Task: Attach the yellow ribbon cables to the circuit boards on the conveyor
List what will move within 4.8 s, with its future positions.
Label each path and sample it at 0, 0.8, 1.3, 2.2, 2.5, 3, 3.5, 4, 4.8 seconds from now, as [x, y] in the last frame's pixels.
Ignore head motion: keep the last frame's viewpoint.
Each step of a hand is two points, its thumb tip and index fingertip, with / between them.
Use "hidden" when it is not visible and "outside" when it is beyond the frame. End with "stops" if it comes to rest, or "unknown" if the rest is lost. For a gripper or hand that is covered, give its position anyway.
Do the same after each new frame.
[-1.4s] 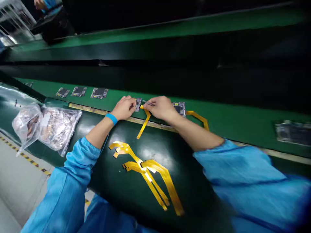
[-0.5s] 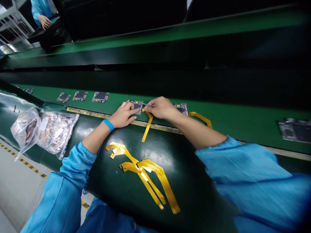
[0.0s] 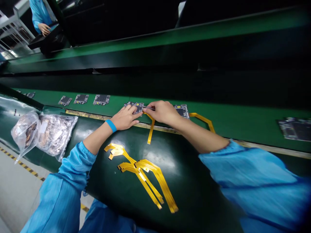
yellow ribbon cable: [153, 122] [161, 124] [167, 120] stops
yellow ribbon cable: hidden hidden [153, 185] [146, 173] [142, 170] [138, 164] [142, 149] [140, 127] [141, 118]
dark circuit board: [135, 108] [140, 109] [145, 110] [158, 110] stops
dark circuit board: [102, 100] [102, 100] [102, 100] [111, 101] [109, 101] [108, 102] [113, 104] [114, 106] [118, 108]
dark metal tweezers: [150, 108] [147, 134] [145, 156] [143, 158] [143, 157] [145, 150] [148, 138] [147, 114] [142, 105]
left hand: [138, 121]/[142, 113] [143, 122]/[148, 114] [139, 119]/[150, 115] [112, 107]/[119, 95] [112, 108]/[115, 94] [105, 106]/[113, 94] [117, 108]/[113, 98] [114, 112]/[121, 101] [122, 113]/[126, 112]
right hand: [145, 108]/[146, 112] [153, 109]/[152, 111] [141, 159]/[137, 158] [133, 162]/[135, 165] [132, 160]/[134, 164] [131, 153]/[138, 158] [136, 139]/[139, 143] [134, 116]/[139, 120] [132, 108]/[136, 108]

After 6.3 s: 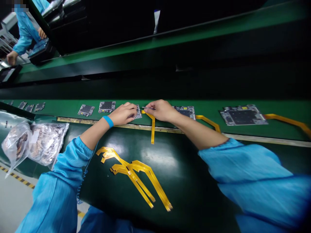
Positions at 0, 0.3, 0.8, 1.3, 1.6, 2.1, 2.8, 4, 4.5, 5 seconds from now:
yellow ribbon cable: [154, 122] [154, 122] [157, 122] [159, 122] [159, 123] [166, 126] [173, 126] hidden [185, 122] [185, 122]
dark circuit board: [133, 113] [134, 113] [135, 112] [137, 112] [137, 112] [138, 112] [142, 113] [153, 121] stops
dark circuit board: [107, 107] [107, 107] [107, 107] [107, 107] [107, 107] [107, 107] [107, 107] [121, 113] [129, 110] [106, 115]
dark metal tweezers: [149, 108] [150, 108] [150, 108] [151, 108] [152, 108] hidden hidden hidden hidden [141, 142]
left hand: [133, 117]/[134, 118] [133, 117]/[135, 118] [133, 118]/[136, 117] [138, 124]/[143, 115] [141, 124]/[146, 115] [142, 124]/[147, 115] [148, 123]/[153, 115] [127, 115]/[134, 106] [132, 112]/[139, 98] unknown
right hand: [143, 110]/[143, 112] [144, 110]/[144, 112] [145, 110]/[145, 113] [147, 109]/[146, 111] [148, 109]/[147, 111] [148, 107]/[147, 111] [155, 110]/[156, 111] unknown

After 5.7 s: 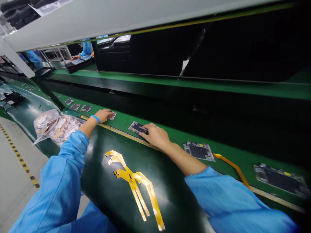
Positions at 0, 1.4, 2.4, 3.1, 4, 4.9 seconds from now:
yellow ribbon cable: hidden [138, 183] [152, 140] [153, 142] [157, 143] [162, 149]
dark circuit board: [138, 128] [137, 129] [143, 126] [145, 128] [147, 128] [152, 130]
dark circuit board: [111, 115] [121, 117] stops
dark metal tweezers: [143, 129] [136, 171] [161, 133] [159, 132] [161, 134] hidden
left hand: [105, 119]/[114, 114] [132, 135]/[145, 128] [145, 130]/[144, 129] [141, 130]/[144, 131] [147, 142]/[152, 134] [154, 144]/[160, 138]
right hand: [141, 133]/[142, 131] [132, 171]/[133, 174] [150, 131]/[154, 135] [153, 132]/[154, 135] [156, 132]/[156, 135] [161, 134]/[164, 138]

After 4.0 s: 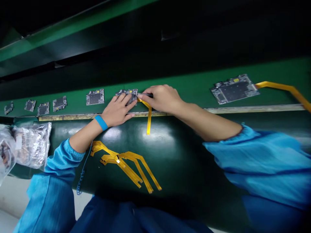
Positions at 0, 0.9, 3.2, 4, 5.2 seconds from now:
yellow ribbon cable: [150, 111] [161, 115] [204, 107] stops
yellow ribbon cable: hidden hidden hidden [150, 105] [161, 110]
dark circuit board: [128, 96] [132, 97] hidden hidden [179, 95]
dark circuit board: [95, 97] [95, 97] [121, 94] [127, 94] [134, 93]
dark metal tweezers: [147, 95] hidden hidden [146, 88] hidden
left hand: [135, 115]/[136, 101] [144, 112]/[146, 101] [121, 97]/[121, 99] [128, 104]/[132, 101] [145, 110]/[148, 96]
right hand: [139, 95]/[141, 100] [147, 95]/[151, 98] unknown

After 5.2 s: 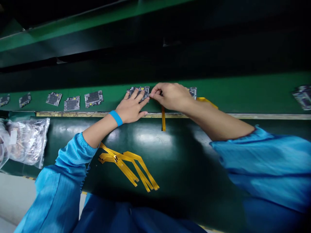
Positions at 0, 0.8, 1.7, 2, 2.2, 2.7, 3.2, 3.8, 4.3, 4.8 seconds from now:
yellow ribbon cable: hidden [142, 172] [132, 157] [130, 154] [129, 153] [136, 138] [142, 111] [145, 109] [149, 107] [158, 108]
dark circuit board: [94, 98] [94, 98] [102, 99] [103, 99] [103, 95] [108, 98] [111, 99] [119, 98] [128, 95] [135, 95]
dark metal tweezers: hidden [134, 147] [135, 143] [134, 139] [133, 139] [141, 123] [144, 95] [144, 95] [150, 93] [154, 93]
left hand: [145, 112]/[149, 98] [118, 98]/[122, 95] [102, 100]/[103, 94] [105, 107]/[105, 96] [110, 95]/[104, 86] [108, 102]/[123, 98] [116, 100]/[122, 93] [122, 101]/[129, 101] [127, 103]/[133, 102] [134, 111]/[143, 101]
right hand: [151, 95]/[150, 96] [128, 147]/[127, 149] [118, 148]/[130, 150] [118, 144]/[129, 146] [118, 143]/[128, 144] [128, 125]/[135, 128] [131, 98]/[136, 103] [131, 97]/[137, 100] [137, 96]/[143, 97] [143, 97]/[147, 98]

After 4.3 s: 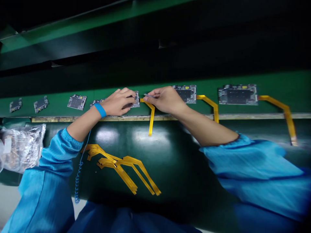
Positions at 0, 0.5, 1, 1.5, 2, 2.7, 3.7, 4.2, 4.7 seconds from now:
yellow ribbon cable: [153, 111] [162, 111] [167, 116] [170, 117] [182, 112] stops
yellow ribbon cable: [139, 173] [139, 173] [139, 173] [139, 173] [146, 178] [142, 166] [157, 118] [164, 119] [169, 118]
dark circuit board: [131, 100] [138, 100] [140, 99] [142, 100] [151, 103] stops
dark circuit board: [97, 104] [97, 104] [97, 104] [97, 104] [119, 109] [124, 110] [132, 108] [143, 107] [148, 106]
dark metal tweezers: [152, 96] [155, 96] [148, 115] [141, 137] [132, 162] [139, 150] [159, 104] [165, 103] [166, 101]
left hand: [128, 107]/[134, 105] [136, 114]/[144, 104] [144, 114]/[149, 103] [150, 112]/[155, 102] [122, 108]/[125, 106] [126, 110]/[134, 109] [133, 108]/[135, 110] [139, 110]/[140, 111] [145, 117]/[153, 109]
right hand: [138, 99]/[144, 100] [144, 100]/[149, 101] [150, 97]/[149, 100] [158, 99]/[156, 100] [128, 164]/[126, 162] [125, 156]/[134, 158] [146, 105]/[150, 107] [152, 106]/[157, 108] [157, 104]/[160, 108]

